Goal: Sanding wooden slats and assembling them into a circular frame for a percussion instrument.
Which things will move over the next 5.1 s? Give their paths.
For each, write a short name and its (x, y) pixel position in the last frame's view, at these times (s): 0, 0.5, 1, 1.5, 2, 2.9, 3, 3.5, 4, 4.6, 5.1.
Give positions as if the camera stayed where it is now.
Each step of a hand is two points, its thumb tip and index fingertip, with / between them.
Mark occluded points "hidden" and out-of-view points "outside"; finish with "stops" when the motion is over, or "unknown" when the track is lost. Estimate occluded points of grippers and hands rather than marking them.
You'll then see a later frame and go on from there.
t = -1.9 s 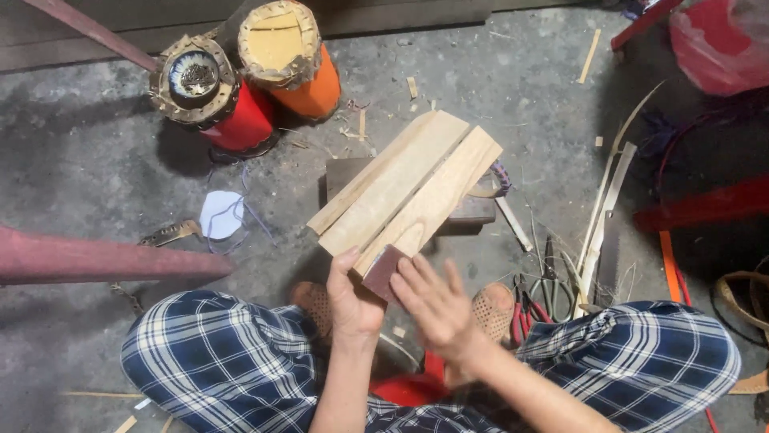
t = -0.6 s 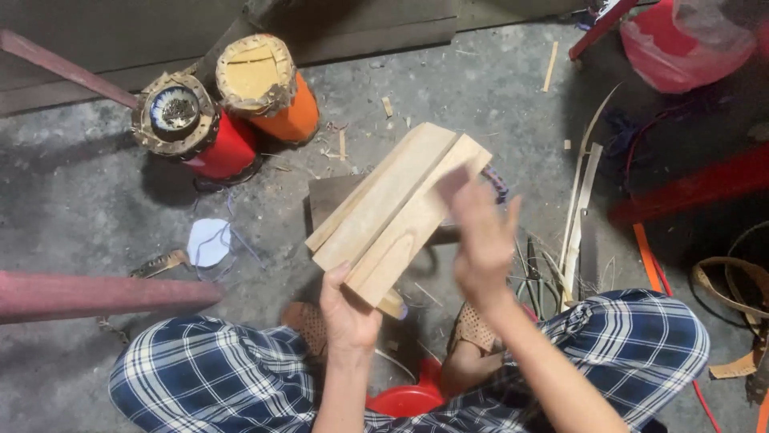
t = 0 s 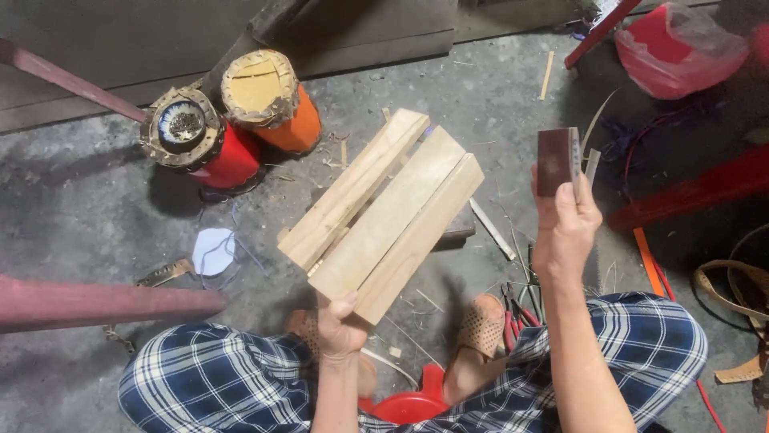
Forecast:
wooden slat frame with bamboo hoops: (384, 216) (385, 223) (370, 242) (364, 245) (368, 243) (359, 245) (360, 251) (367, 252) (362, 255) (374, 253) (372, 263)
maroon folded sandpaper: (558, 162) (482, 177) (466, 199) (424, 215) (386, 267) (438, 197) (415, 229) (448, 192) (428, 192) (373, 261) (437, 187)
left hand: (353, 301)/(336, 254) (367, 315)/(349, 265) (363, 323)/(351, 273) (370, 321)/(343, 270) (360, 311)/(332, 271) (354, 327)/(320, 276) (354, 327)/(321, 276) (362, 331)/(330, 278) (372, 332)/(341, 278) (383, 330)/(371, 290) (386, 342)/(364, 289)
right hand: (564, 184)/(566, 157) (476, 210)/(483, 174) (465, 221)/(470, 187) (436, 243)/(422, 219) (416, 279)/(393, 258) (448, 230)/(441, 199) (436, 244)/(425, 215) (450, 226)/(443, 196) (435, 220)/(423, 194) (407, 275)/(381, 256) (436, 216)/(431, 187)

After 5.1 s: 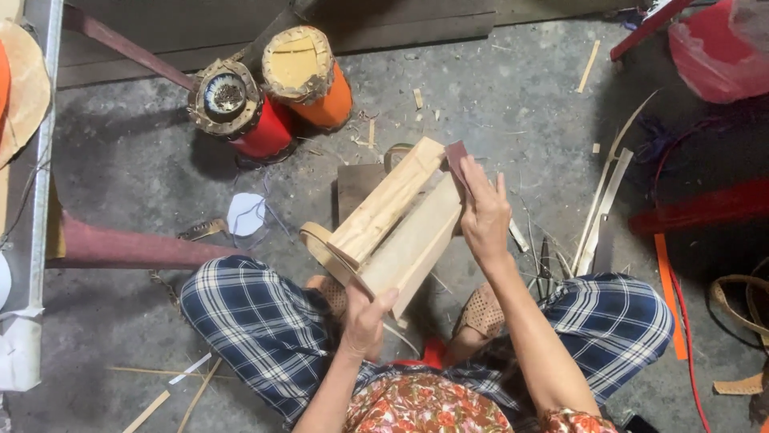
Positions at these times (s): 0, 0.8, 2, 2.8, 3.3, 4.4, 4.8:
wooden slat frame with bamboo hoops: (393, 226) (390, 221) (403, 231) (408, 229) (397, 223) (392, 224) (390, 220)
maroon folded sandpaper: (458, 165) (405, 208) (417, 186) (396, 209) (429, 189) (435, 193) (406, 222)
left hand: (398, 294)/(383, 248) (396, 284)/(383, 241) (424, 294)/(417, 275) (420, 297)/(414, 284) (410, 283)/(401, 262) (393, 285)/(377, 244) (382, 277)/(361, 239)
right hand: (455, 192)/(452, 164) (424, 222)/(415, 200) (441, 211)/(424, 190) (431, 223)/(407, 207) (450, 221)/(431, 197) (448, 221)/(435, 200) (430, 236)/(417, 214)

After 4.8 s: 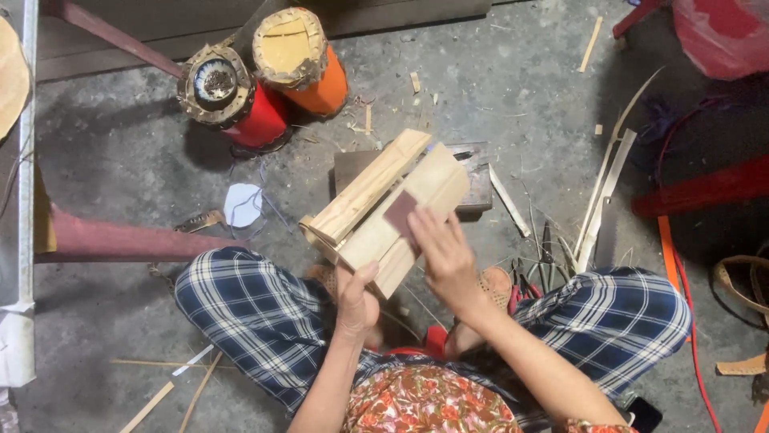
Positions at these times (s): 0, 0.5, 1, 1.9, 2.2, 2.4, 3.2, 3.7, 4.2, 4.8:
wooden slat frame with bamboo hoops: (387, 213) (384, 208) (387, 214) (391, 216) (395, 218) (393, 218) (392, 215) (390, 208) (388, 213) (421, 197)
maroon folded sandpaper: (404, 214) (436, 179) (423, 195) (439, 181) (401, 230) (458, 172) (419, 196) (384, 246) (538, 159) (514, 172)
left hand: (381, 271)/(359, 233) (370, 260)/(345, 227) (361, 259)/(348, 234) (349, 251)/(349, 234) (353, 252)/(350, 236) (352, 251)/(349, 238) (347, 247)/(356, 231) (350, 245)/(357, 231) (358, 267)/(344, 235) (380, 237)/(347, 200)
right hand: (429, 228)/(415, 205) (444, 212)/(429, 187) (447, 220)/(431, 197) (453, 216)/(438, 192) (432, 246)/(409, 229) (464, 203)/(455, 176) (436, 226)/(420, 205) (419, 252)/(397, 235) (552, 166)/(548, 160) (526, 171)/(522, 169)

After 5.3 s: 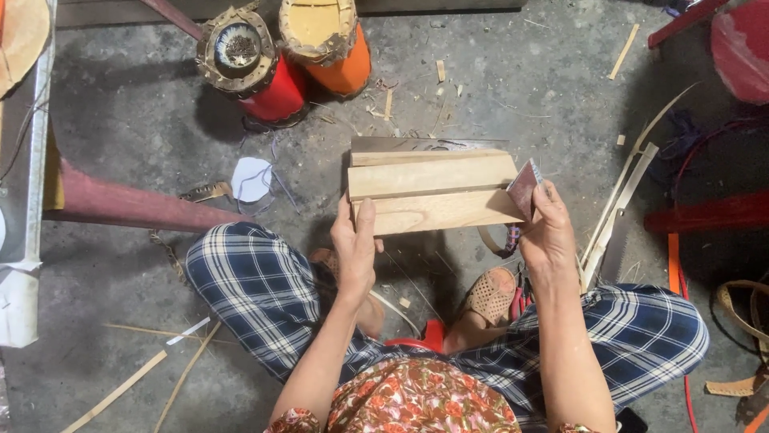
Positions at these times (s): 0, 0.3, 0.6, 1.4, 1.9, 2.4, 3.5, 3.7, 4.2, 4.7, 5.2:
wooden slat frame with bamboo hoops: (435, 192) (440, 197) (435, 205) (425, 200) (419, 192) (415, 190) (421, 187) (415, 191) (413, 195) (414, 198) (409, 201)
maroon folded sandpaper: (524, 189) (538, 189) (517, 191) (494, 181) (413, 232) (413, 225) (420, 227) (420, 218) (432, 209) (469, 176) (484, 165)
left hand: (369, 200)/(357, 183) (361, 198)/(380, 195) (355, 197)/(388, 204) (385, 215)/(386, 207) (385, 212)/(387, 208) (392, 210)/(395, 206) (399, 212)/(396, 212) (400, 216)/(391, 213) (405, 226)/(398, 222) (405, 228)/(402, 214) (401, 238)/(392, 222)
right hand: (541, 186)/(538, 186) (551, 181)/(550, 181) (536, 184)/(535, 187) (487, 199)/(500, 178) (423, 257)/(413, 235) (436, 235)/(423, 216) (431, 243)/(424, 224) (437, 235)/(429, 215) (441, 231)/(435, 213) (468, 198)/(462, 180) (480, 191)/(477, 173)

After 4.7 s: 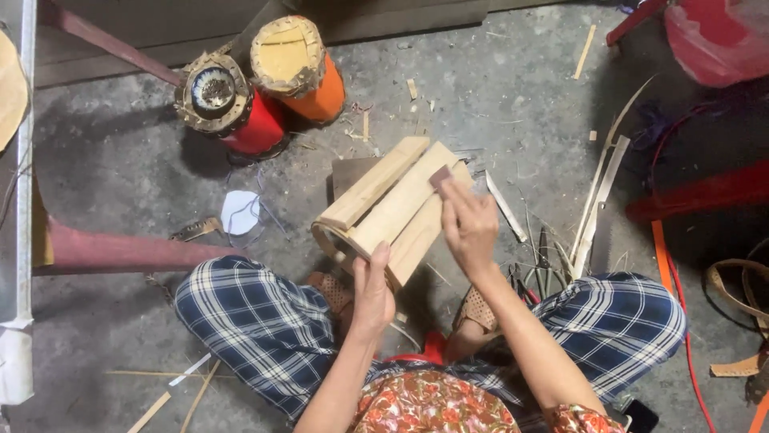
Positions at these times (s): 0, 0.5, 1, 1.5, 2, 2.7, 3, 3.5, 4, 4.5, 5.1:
wooden slat frame with bamboo hoops: (392, 207) (387, 210) (383, 209) (385, 206) (387, 207) (390, 210) (395, 208) (397, 206) (405, 207) (427, 208) (430, 210)
maroon folded sandpaper: (441, 180) (455, 168) (440, 182) (419, 201) (459, 173) (460, 175) (431, 199) (425, 197) (410, 225) (438, 197) (449, 186)
left hand: (385, 237)/(383, 224) (382, 247)/(375, 233) (387, 251)/(367, 228) (381, 252)/(368, 232) (357, 245)/(361, 231) (357, 244)/(361, 233) (354, 231)/(365, 224) (351, 229)/(367, 224) (353, 233)/(371, 227) (360, 238)/(383, 230) (365, 246)/(384, 236)
right hand: (443, 201)/(435, 185) (454, 193)/(449, 177) (443, 207)/(438, 191) (428, 220)/(424, 203) (458, 199)/(455, 183) (459, 196)/(455, 177) (433, 223)/(422, 206) (431, 226)/(423, 208) (425, 244)/(416, 229) (441, 221)/(437, 208) (450, 212)/(446, 199)

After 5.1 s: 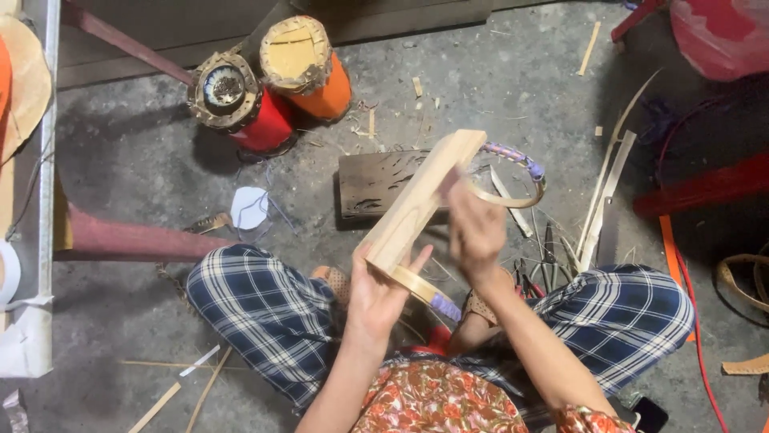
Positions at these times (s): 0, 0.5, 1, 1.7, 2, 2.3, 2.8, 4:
wooden slat frame with bamboo hoops: (433, 208) (425, 208) (418, 205) (388, 203) (365, 183) (380, 157) (387, 150) (372, 154)
maroon folded sandpaper: (451, 183) (449, 183) (424, 213) (414, 217) (494, 180) (489, 186) (474, 194) (450, 249)
left hand: (368, 243)/(386, 233) (370, 241)/(391, 230) (371, 239)/(389, 231) (401, 240)/(396, 225) (404, 225)/(393, 220) (413, 211)/(400, 202) (416, 191)/(402, 169) (321, 150)/(309, 141)
right hand: (452, 209)/(448, 196) (450, 212)/(445, 203) (450, 226)/(432, 213) (432, 224)/(418, 211) (503, 185)/(500, 174) (500, 188)/(498, 180) (490, 190)/(487, 194) (457, 172)/(458, 173)

